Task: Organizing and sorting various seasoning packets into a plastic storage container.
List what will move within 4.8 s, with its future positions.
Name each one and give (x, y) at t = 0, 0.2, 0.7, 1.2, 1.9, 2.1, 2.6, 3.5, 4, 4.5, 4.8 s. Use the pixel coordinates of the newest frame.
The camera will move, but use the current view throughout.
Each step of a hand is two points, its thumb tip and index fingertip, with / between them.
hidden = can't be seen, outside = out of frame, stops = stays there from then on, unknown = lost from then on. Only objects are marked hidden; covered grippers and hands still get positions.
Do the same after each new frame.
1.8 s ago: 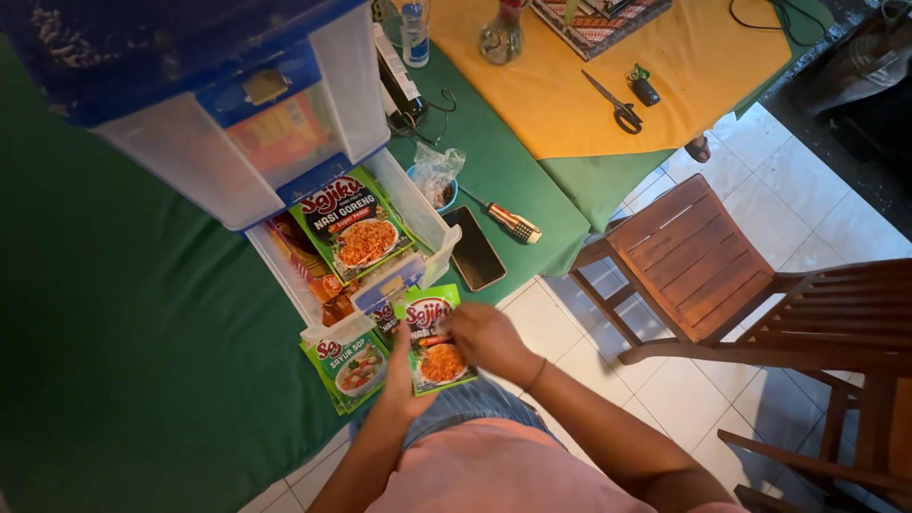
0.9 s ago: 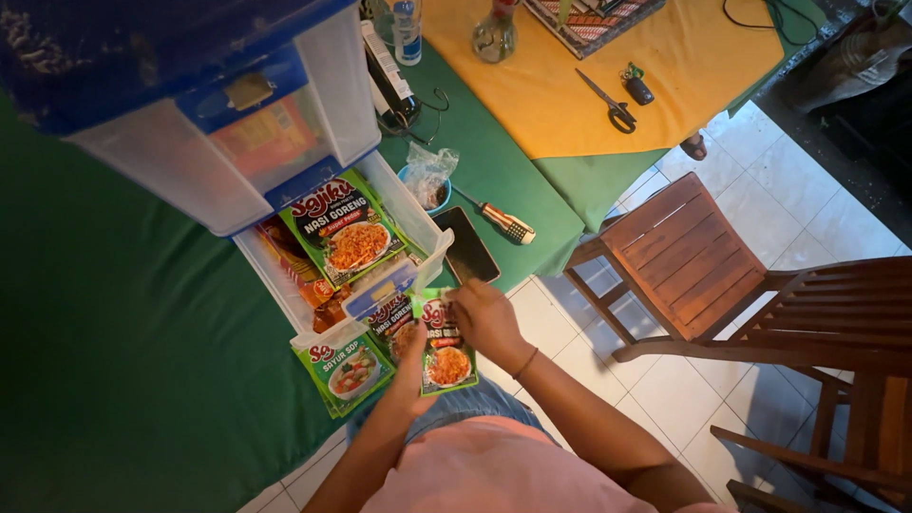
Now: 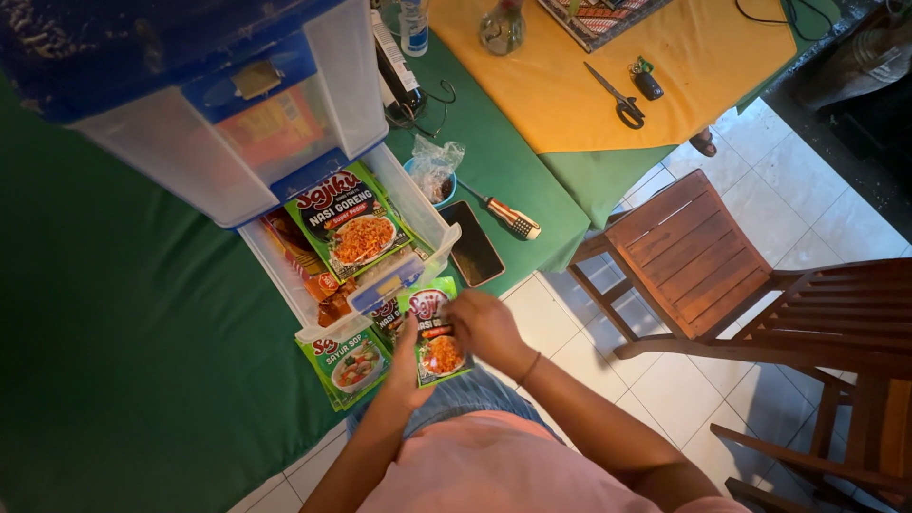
green Sajiku Nasi Goreng seasoning packet: (436, 333) (443, 339) (431, 327) (428, 326) (426, 325) (437, 330) (443, 338) (444, 332) (451, 332) (448, 327) (456, 337)
left hand: (411, 315)/(439, 310) (421, 318)/(447, 312) (398, 310)/(434, 303) (393, 308)/(436, 299) (389, 310)/(430, 300) (409, 312)/(446, 305) (414, 314)/(444, 308) (415, 313)/(447, 308) (418, 309)/(461, 306) (407, 310)/(454, 312) (430, 311)/(465, 313)
right hand: (453, 320)/(448, 312) (449, 309)/(442, 300) (457, 340)/(445, 329) (438, 365)/(437, 360) (456, 345)/(446, 339) (441, 338)/(432, 331) (444, 342)/(437, 333) (460, 348)/(452, 340) (465, 338)/(462, 332) (468, 345)/(461, 339) (466, 304)/(462, 294)

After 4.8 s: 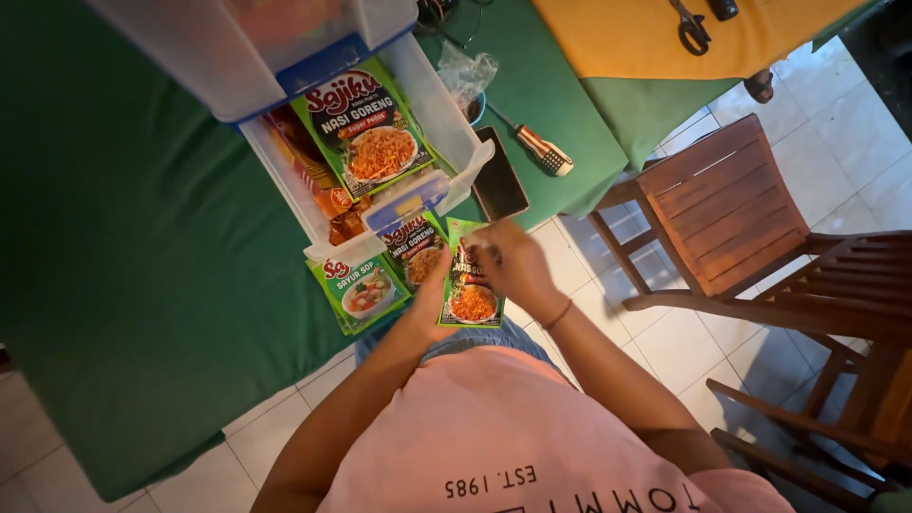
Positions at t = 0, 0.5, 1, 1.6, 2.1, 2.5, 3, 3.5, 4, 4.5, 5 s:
green Sajiku Nasi Goreng seasoning packet: (470, 276) (469, 275) (472, 270) (467, 268) (495, 237) (464, 237) (467, 246) (466, 248) (463, 266) stops
small crumpled white tissue: hidden (466, 258) (473, 241) (510, 247) (487, 249) (465, 251) (468, 259) (462, 264) (479, 239) (473, 252) (477, 248)
left hand: (446, 247)/(482, 253) (434, 240)/(484, 245) (444, 242)/(486, 255) (436, 245)/(467, 245) (471, 260)/(447, 233) (431, 243)/(469, 240) (435, 240)/(470, 237) (439, 244)/(469, 242) (450, 260)/(473, 254) (449, 258)/(472, 255) (460, 270)/(476, 262)
right hand: (486, 243)/(483, 231) (470, 264)/(468, 253) (492, 253)/(483, 237) (516, 241)/(505, 231) (514, 250)/(512, 243) (452, 306)/(453, 256) (468, 316)/(459, 266) (467, 313)/(459, 265) (481, 279)/(471, 257) (485, 254)/(482, 242) (485, 260)/(481, 250)

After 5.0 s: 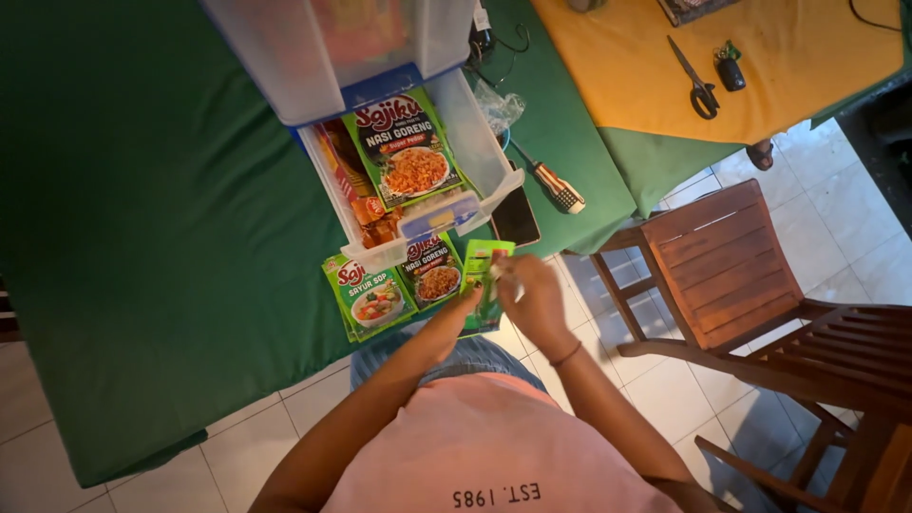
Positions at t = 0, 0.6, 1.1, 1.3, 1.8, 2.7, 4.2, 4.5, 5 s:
green Sajiku Nasi Goreng seasoning packet: (483, 284) (489, 284) (487, 284) (477, 273) (499, 257) (446, 258) stops
small crumpled white tissue: (499, 266) hidden hidden hidden hidden hidden (570, 286) (541, 290) (483, 195)
left hand: (476, 287)/(491, 282) (471, 287)/(487, 281) (463, 292)/(468, 281) (454, 281)/(459, 270) (433, 283)/(426, 265) (437, 287)/(423, 265) (528, 319)/(542, 267) (506, 319)/(509, 261) (489, 321)/(470, 269)
right hand: (505, 279)/(503, 268) (498, 299)/(489, 290) (515, 282)/(504, 280) (500, 287)/(495, 285) (523, 274)/(515, 265) (478, 275)/(479, 246) (597, 252)/(557, 268) (550, 260)/(534, 263) (513, 197)/(480, 182)

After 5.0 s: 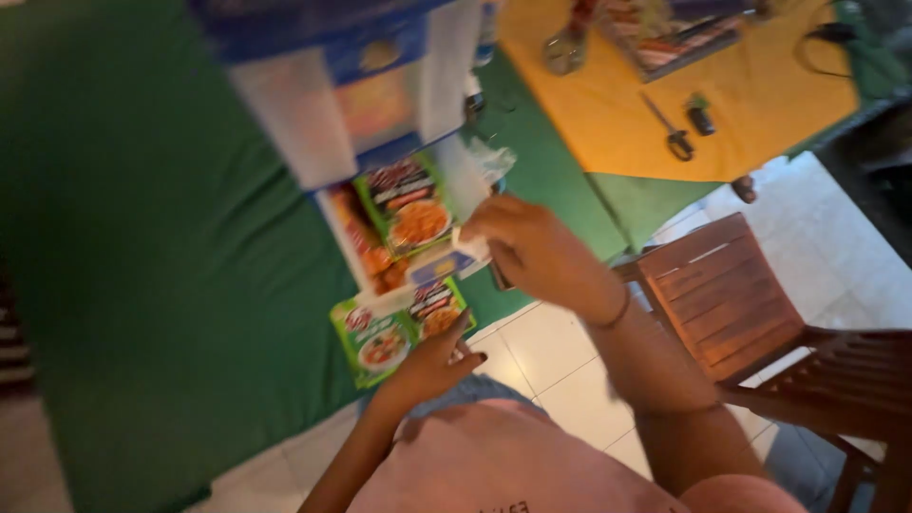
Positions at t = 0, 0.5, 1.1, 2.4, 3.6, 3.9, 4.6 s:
green Sajiku Nasi Goreng seasoning packet: (408, 204) (396, 200) (480, 214) (493, 317) (500, 340) (492, 329) (498, 325)
small crumpled white tissue: (469, 242) (489, 231) (514, 217) hidden (497, 320) (507, 328) (530, 303)
left hand: (482, 360)/(464, 310) (471, 365)/(463, 315) (489, 358)/(487, 299) (471, 301)/(497, 303) (483, 318)/(507, 325) (473, 315)/(497, 318) (477, 312)/(500, 311)
right hand: (497, 244)/(466, 231) (428, 254)/(392, 171) (532, 246)/(514, 206) (508, 358)/(496, 322) (505, 332)/(500, 320) (513, 341)/(500, 323) (532, 318)/(527, 308)

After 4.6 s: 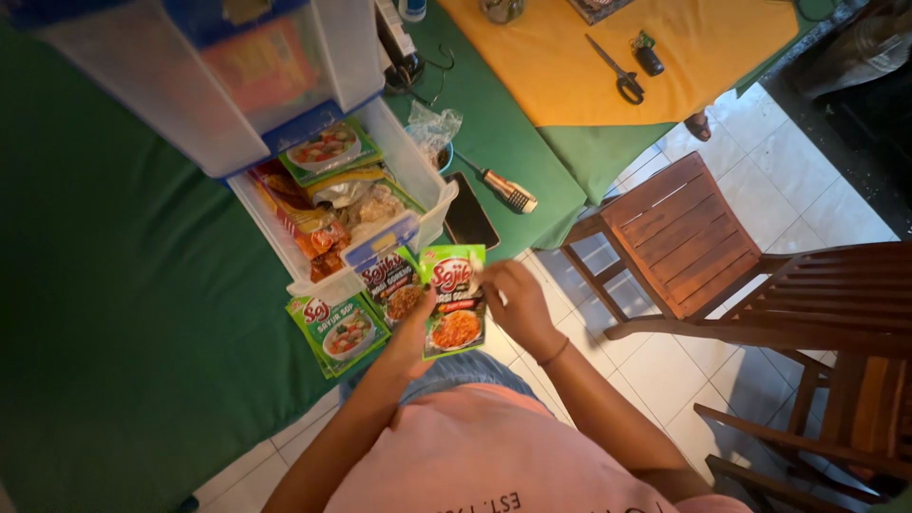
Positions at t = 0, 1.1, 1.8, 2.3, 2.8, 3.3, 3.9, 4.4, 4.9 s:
green Sajiku Nasi Goreng seasoning packet: (455, 301) (449, 291) (467, 285) (448, 274) (462, 312) stops
small crumpled white tissue: (480, 274) (488, 285) (465, 307) (448, 324) (458, 308) (461, 277) (450, 311) (441, 318) (441, 296)
right hand: (485, 288)/(477, 279) (495, 283)/(485, 274) (484, 298)/(478, 293) (460, 332)/(445, 311) (469, 296)/(457, 282) (467, 298)/(459, 288) (455, 314)/(453, 305) (451, 318)/(444, 305) (448, 305)/(443, 296)

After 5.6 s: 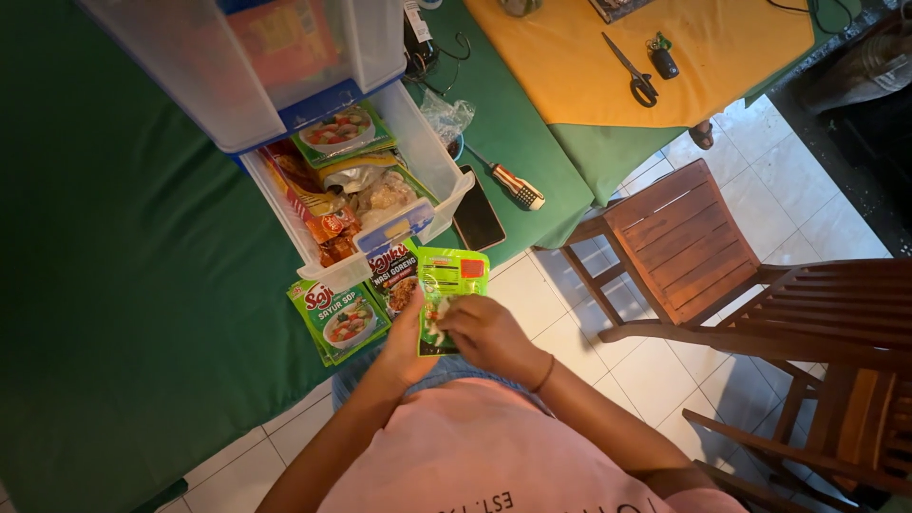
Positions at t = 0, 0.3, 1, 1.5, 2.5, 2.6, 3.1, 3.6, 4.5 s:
small crumpled white tissue: (439, 318) (461, 284) (442, 331) (436, 322) (467, 317) (474, 306) (445, 329) (465, 284) (441, 310)
right hand: (452, 328)/(442, 321) (466, 298)/(460, 290) (462, 340)/(447, 334) (451, 339)/(441, 332) (475, 335)/(467, 326) (480, 323)/(473, 313) (461, 340)/(447, 332) (475, 302)/(462, 296) (450, 333)/(443, 322)

